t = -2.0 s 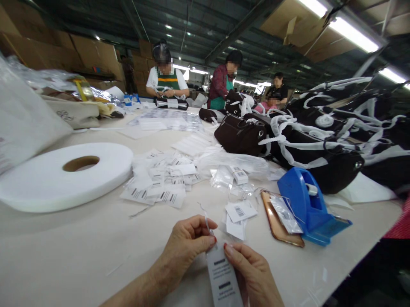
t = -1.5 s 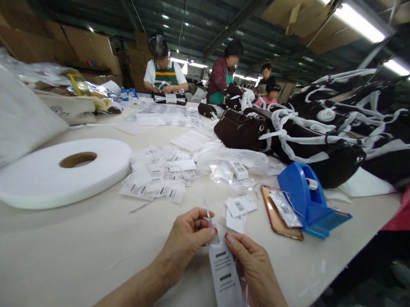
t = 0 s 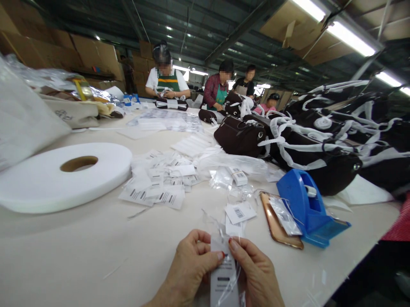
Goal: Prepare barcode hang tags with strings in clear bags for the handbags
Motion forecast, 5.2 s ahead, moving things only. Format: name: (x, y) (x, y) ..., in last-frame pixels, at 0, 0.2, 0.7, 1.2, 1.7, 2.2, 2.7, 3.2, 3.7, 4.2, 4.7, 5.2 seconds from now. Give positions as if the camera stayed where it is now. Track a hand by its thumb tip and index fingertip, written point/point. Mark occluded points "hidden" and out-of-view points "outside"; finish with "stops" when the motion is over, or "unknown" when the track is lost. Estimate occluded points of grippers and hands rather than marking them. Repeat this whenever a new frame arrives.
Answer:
white printed hang tag in clear bag: (224, 273) (223, 274) (211, 262) (210, 262) (213, 276) (209, 275) (209, 275) (212, 276) (215, 270) (223, 265) (226, 263) (228, 260)
left hand: (225, 251)/(213, 245) (229, 252)/(223, 255) (214, 235)/(209, 242) (214, 233)/(208, 243) (225, 248)/(220, 254) (232, 262)/(235, 259) (226, 268)/(229, 267) (221, 282)/(225, 283) (214, 284)/(228, 283) (206, 282)/(224, 281) (222, 280)/(225, 282) (216, 269)/(223, 279)
right hand: (229, 242)/(228, 242) (229, 243)/(227, 243) (226, 262)/(226, 255) (227, 267)/(224, 270) (225, 240)/(232, 248) (224, 245)/(230, 254) (227, 256)/(229, 256) (232, 271)/(232, 264) (236, 270)/(232, 261) (235, 265)/(233, 258) (233, 264)/(233, 254) (234, 262)/(231, 257)

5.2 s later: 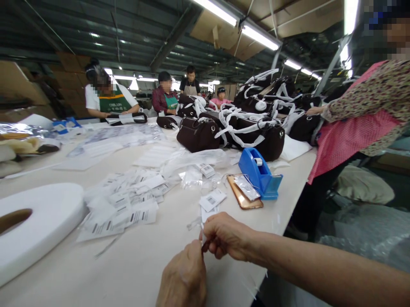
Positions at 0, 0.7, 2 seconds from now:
white printed hang tag in clear bag: (203, 243) (192, 254) (195, 261)
left hand: (196, 256)/(204, 261) (203, 241)/(203, 245) (205, 241)/(205, 250)
right hand: (207, 242)/(203, 239) (201, 234)/(202, 233) (205, 239)/(199, 247)

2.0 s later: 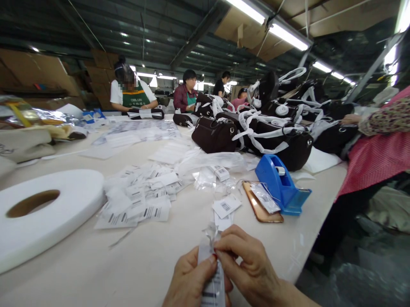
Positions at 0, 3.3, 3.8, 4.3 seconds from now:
white printed hang tag in clear bag: (211, 275) hidden hidden (228, 293)
right hand: (222, 252)/(215, 259) (303, 202)/(305, 208) (280, 267)/(287, 279) outside/(246, 306)

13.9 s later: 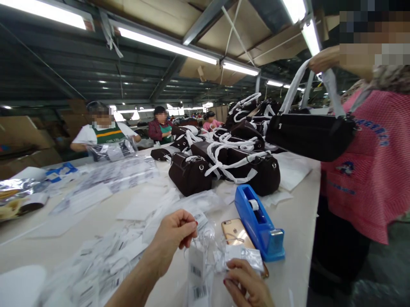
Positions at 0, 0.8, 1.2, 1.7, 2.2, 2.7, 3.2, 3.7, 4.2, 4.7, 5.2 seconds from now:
barcode hang tag with string: (197, 275) (195, 283) (187, 299) (187, 294) (192, 295) (188, 303) outside outside (148, 293) (132, 266) (142, 264)
small clear plastic bag: hidden (226, 288) (217, 277) (206, 248) (205, 226) (203, 215) (201, 224) (198, 225) (193, 245) (172, 264) (165, 265)
left hand: (197, 224)/(194, 226) (192, 221)/(188, 223) (188, 234)/(184, 235) (217, 286)/(217, 243) (210, 277)/(216, 272) (196, 285)/(204, 291) (198, 297)/(204, 294) unknown
right hand: (226, 281)/(222, 286) (219, 267)/(220, 267) (219, 252)/(219, 244) (213, 238)/(212, 227) (208, 215)/(210, 208) (205, 207)/(209, 204) (200, 211)/(205, 209) (198, 217)/(201, 215) (196, 231)/(200, 230) (175, 290)/(175, 297) (174, 290)/(175, 299)

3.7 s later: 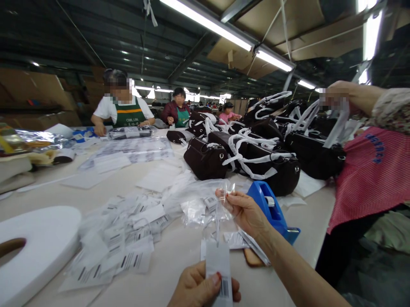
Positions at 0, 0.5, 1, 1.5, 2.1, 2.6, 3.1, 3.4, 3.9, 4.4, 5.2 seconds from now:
barcode hang tag with string: (218, 271) (178, 249) (173, 223) (179, 224) (184, 227) (180, 227) (173, 226) (179, 229) (183, 231) (184, 229) (186, 229)
small clear plastic bag: (225, 205) (220, 220) (199, 232) (196, 231) (199, 232) (199, 232) (196, 232) (198, 232) (196, 238) (192, 235) (195, 235)
right hand: (227, 197)/(229, 196) (225, 209)/(228, 209) (202, 252)/(202, 258) (201, 252)/(201, 260) (202, 248)/(201, 259) (203, 245)/(199, 255) (205, 247)/(202, 256) (212, 243)/(208, 246) (202, 259)/(204, 260) (201, 260)/(206, 262) (205, 252)/(208, 256)

